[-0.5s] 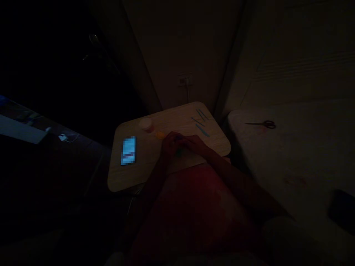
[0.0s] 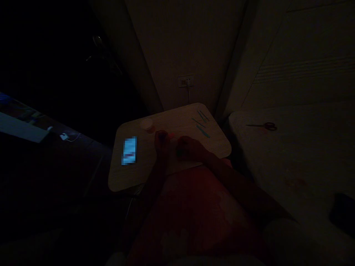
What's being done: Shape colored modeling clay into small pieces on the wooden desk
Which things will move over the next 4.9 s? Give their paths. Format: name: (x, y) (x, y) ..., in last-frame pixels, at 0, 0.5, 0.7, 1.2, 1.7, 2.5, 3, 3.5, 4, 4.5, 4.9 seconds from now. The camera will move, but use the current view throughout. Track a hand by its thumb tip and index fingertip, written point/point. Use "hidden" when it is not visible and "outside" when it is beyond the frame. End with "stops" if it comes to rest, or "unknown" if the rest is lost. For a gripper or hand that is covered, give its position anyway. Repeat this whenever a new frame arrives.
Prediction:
red clay: hidden hidden (181, 139) (181, 139) (178, 129) (177, 130) (174, 131) hidden hidden hidden hidden
left hand: (168, 134)/(167, 136) (153, 133)/(159, 140) (157, 132)/(156, 132) (167, 134)/(166, 136) (172, 130)/(171, 132) (166, 132)/(165, 127) (164, 132)/(163, 133) (162, 136)/(162, 131) (162, 133)/(163, 129) (162, 134)/(164, 129) (166, 137)/(168, 132)
right hand: (178, 159)/(176, 150) (181, 149)/(178, 144) (184, 141)/(181, 137) (181, 141)/(182, 138) (178, 130)/(179, 126) (174, 133)/(175, 124) (172, 130)/(173, 129) (171, 135)/(171, 130) (172, 131)/(170, 130) (172, 133)/(174, 132) (173, 134)/(173, 133)

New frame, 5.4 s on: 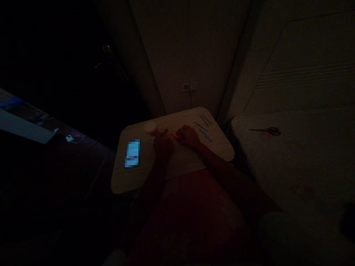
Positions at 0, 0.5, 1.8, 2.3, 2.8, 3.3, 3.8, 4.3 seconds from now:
dark purple clay: hidden hidden (171, 144) (171, 147) (169, 148) (169, 143) (173, 149) (177, 150)
left hand: (169, 139)/(168, 130) (176, 136)/(176, 137) (173, 147)/(173, 142) (173, 148)/(173, 145) (171, 146)/(173, 147) (171, 147)/(170, 142) (179, 151)/(177, 146) (176, 150)/(179, 153)
right hand: (177, 138)/(178, 136) (180, 137)/(179, 135) (181, 148)/(180, 140) (183, 145)/(179, 142) (183, 142)/(182, 142) (186, 147)/(180, 140) (178, 151)/(175, 147) (178, 152)/(179, 154)

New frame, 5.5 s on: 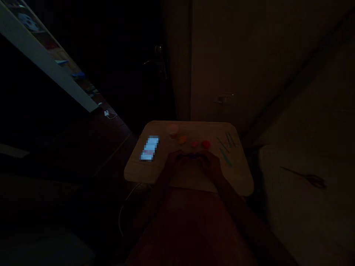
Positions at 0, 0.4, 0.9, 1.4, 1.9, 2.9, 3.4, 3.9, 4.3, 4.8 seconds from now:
dark purple clay: (191, 155) (192, 159) (192, 159) (192, 157) (191, 158) (191, 159) (184, 153) (178, 149) (184, 151) (184, 153)
left hand: (188, 157)/(186, 159) (189, 161)/(189, 158) (192, 162)/(192, 162) (192, 162)/(194, 155) (193, 161)/(194, 158) (191, 162)/(191, 162) (183, 154)/(184, 154) (178, 151)/(179, 150) (184, 154)/(183, 153) (186, 157)/(186, 155)
right hand: (198, 157)/(196, 154) (194, 163)/(191, 157) (194, 163)/(193, 160) (197, 159)/(196, 158) (196, 160)/(195, 158) (195, 160)/(195, 159) (209, 153)/(207, 154) (192, 146)/(190, 145) (187, 151)/(185, 151) (188, 157)/(189, 156)

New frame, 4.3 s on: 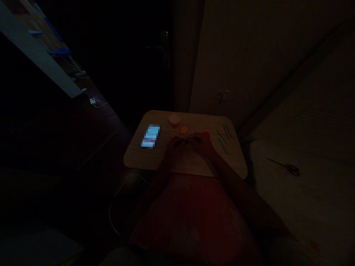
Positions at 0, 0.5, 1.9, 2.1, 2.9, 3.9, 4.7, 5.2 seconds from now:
dark purple clay: (185, 140) (186, 142) (181, 140) (177, 139) (177, 140) (176, 140) (175, 140) (181, 140)
left hand: (185, 143)/(184, 143) (187, 146)/(187, 144) (182, 142)/(181, 142) (180, 140)/(180, 140) (173, 135)/(173, 138) (172, 134)/(174, 139) (170, 135)/(172, 137) (177, 138)/(175, 139)
right hand: (189, 140)/(187, 140) (190, 145)/(190, 145) (183, 117)/(181, 117) (176, 118)/(176, 118) (173, 116)/(175, 113) (174, 121)/(176, 116) (178, 113)/(180, 111) (185, 138)/(185, 138)

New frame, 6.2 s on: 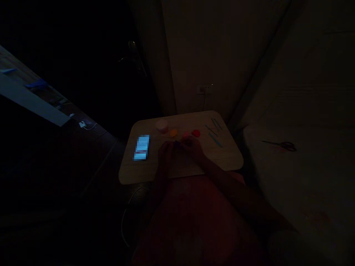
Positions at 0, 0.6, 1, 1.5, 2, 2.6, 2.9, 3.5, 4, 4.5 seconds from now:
left hand: (174, 143)/(175, 145) (179, 147)/(176, 145) (178, 149)/(176, 150) (177, 147)/(177, 145) (179, 148)/(179, 143) (182, 152)/(182, 144) (181, 151)/(179, 141) (182, 149)/(180, 152) (180, 147)/(179, 153) (179, 148)/(180, 153)
right hand: (180, 145)/(181, 142) (181, 143)/(179, 143) (176, 151)/(179, 151) (180, 147)/(180, 150) (182, 145)/(180, 140) (179, 149)/(178, 145) (178, 149)/(179, 147) (180, 152)/(179, 150) (178, 152)/(179, 148) (179, 152)/(182, 154)

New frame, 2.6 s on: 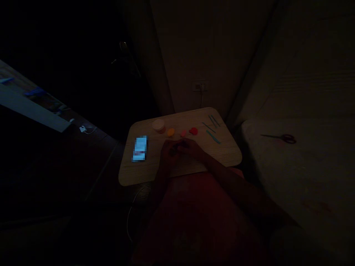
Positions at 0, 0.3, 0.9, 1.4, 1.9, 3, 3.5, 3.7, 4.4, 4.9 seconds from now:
left hand: (180, 151)/(180, 143) (179, 150)/(176, 140) (180, 148)/(179, 151) (178, 146)/(178, 152) (177, 147)/(178, 152) (180, 150)/(177, 139) (177, 148)/(175, 148) (175, 147)/(174, 148) (178, 148)/(177, 145) (175, 147)/(177, 144)
right hand: (177, 148)/(176, 144) (176, 149)/(177, 147) (178, 151)/(177, 149) (176, 151)/(177, 147) (177, 151)/(180, 153) (181, 142)/(183, 150) (178, 147)/(181, 152) (176, 156)/(176, 148) (179, 148)/(180, 147) (181, 146)/(180, 145)

